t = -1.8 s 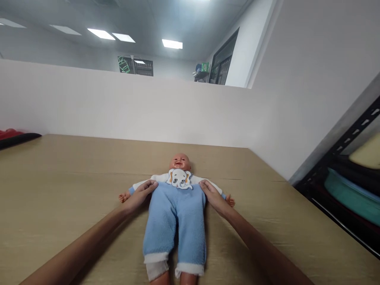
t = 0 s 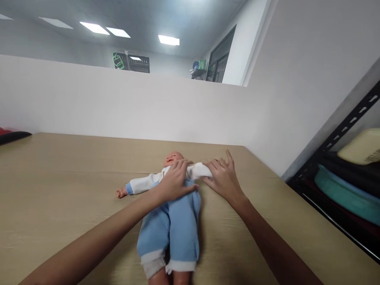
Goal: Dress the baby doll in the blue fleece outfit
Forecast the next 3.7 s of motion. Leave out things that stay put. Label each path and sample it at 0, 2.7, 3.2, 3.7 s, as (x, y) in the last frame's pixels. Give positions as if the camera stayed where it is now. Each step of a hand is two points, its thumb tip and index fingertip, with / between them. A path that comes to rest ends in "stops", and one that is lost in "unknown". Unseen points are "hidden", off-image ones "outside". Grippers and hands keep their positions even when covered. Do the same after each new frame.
baby doll in white clothes: (174, 194) (151, 187) stops
blue fleece overalls: (172, 214) (140, 208) stops
right hand: (205, 176)/(200, 167) (165, 182)/(166, 180) (168, 183)/(169, 184) (171, 187)/(172, 180)

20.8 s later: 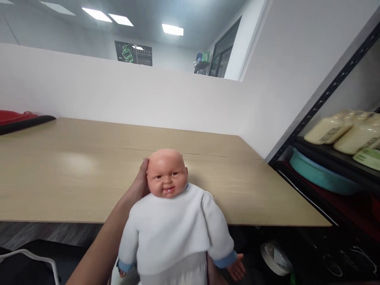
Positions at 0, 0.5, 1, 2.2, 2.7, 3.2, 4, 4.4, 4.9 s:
baby doll in white clothes: (171, 245) (175, 208) (174, 185) (177, 168) (178, 167) (172, 147) stops
blue fleece overalls: hidden hidden hidden hidden hidden hidden (189, 144) (187, 152) (198, 176)
left hand: (148, 157)/(172, 165) (171, 149)/(183, 158) (172, 139)/(183, 148) (177, 133)/(183, 142) (175, 132)/(178, 142) (192, 149)/(201, 157) (181, 130)/(180, 131) (192, 128)/(192, 129) (192, 153)/(185, 131)
right hand: (136, 195)/(189, 177) (169, 168)/(172, 163) (196, 188)/(172, 187) (176, 148)/(181, 145) unknown

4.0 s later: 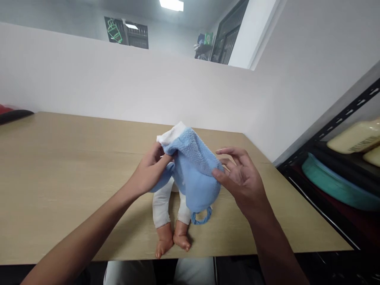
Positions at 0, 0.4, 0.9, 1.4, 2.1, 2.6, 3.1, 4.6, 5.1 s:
blue fleece overalls: (191, 169) (188, 174) (204, 215) (195, 207) (193, 222) (185, 227) (190, 239) (168, 248) (169, 237)
left hand: (180, 149)/(179, 145) (196, 143)/(195, 141) (199, 212)/(186, 157) (191, 192)/(189, 179) (184, 226)/(178, 213) (179, 199)/(185, 189) (178, 210)/(182, 213) (152, 245)/(157, 238) (147, 228)/(157, 214)
right hand: (214, 168)/(220, 153) (200, 198)/(183, 199) (202, 157)/(202, 159) (201, 175)/(199, 175) (195, 199)/(196, 196) (193, 225)/(178, 202) (196, 251)/(175, 213) (173, 249)/(166, 230) (174, 238)/(166, 226)

